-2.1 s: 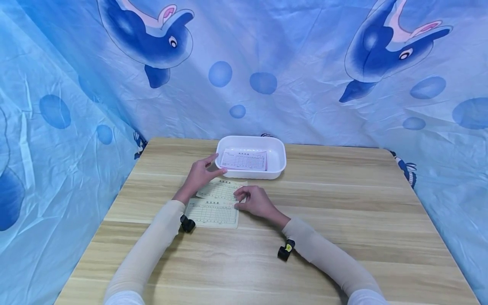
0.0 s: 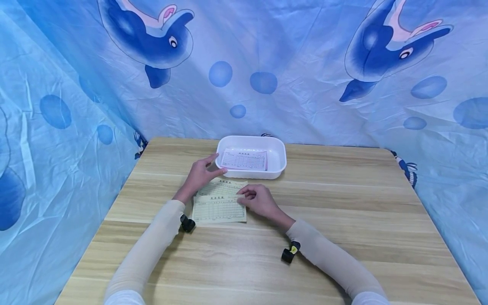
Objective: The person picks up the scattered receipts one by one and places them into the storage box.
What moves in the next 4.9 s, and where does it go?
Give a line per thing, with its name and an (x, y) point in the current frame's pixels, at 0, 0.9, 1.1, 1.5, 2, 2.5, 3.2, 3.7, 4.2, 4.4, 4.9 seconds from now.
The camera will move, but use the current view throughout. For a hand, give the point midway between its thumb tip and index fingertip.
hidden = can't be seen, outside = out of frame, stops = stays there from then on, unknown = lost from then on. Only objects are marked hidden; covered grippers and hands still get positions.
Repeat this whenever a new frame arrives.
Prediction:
pale yellow receipt: (220, 209) (235, 199) (240, 193) (245, 175) (249, 158) (249, 150) (246, 154) (244, 156) stops
right hand: (233, 199) (249, 185) (254, 179) (262, 164) (266, 150) (265, 142) (259, 144) (255, 144) (259, 138) (259, 137) (254, 153)

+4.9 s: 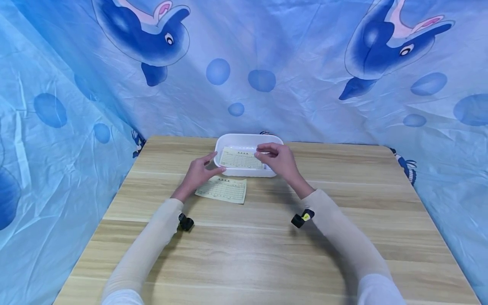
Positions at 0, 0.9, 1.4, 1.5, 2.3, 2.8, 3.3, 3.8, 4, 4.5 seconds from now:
pale yellow receipt: (222, 189) (222, 189) (222, 189) (221, 189) (223, 190) (227, 192) (236, 193) (246, 193) (248, 187) (253, 167)
right hand: (252, 152) (243, 184) (240, 186) (239, 186) (240, 188) (245, 188) (254, 188) (265, 186) (269, 182) (275, 163)

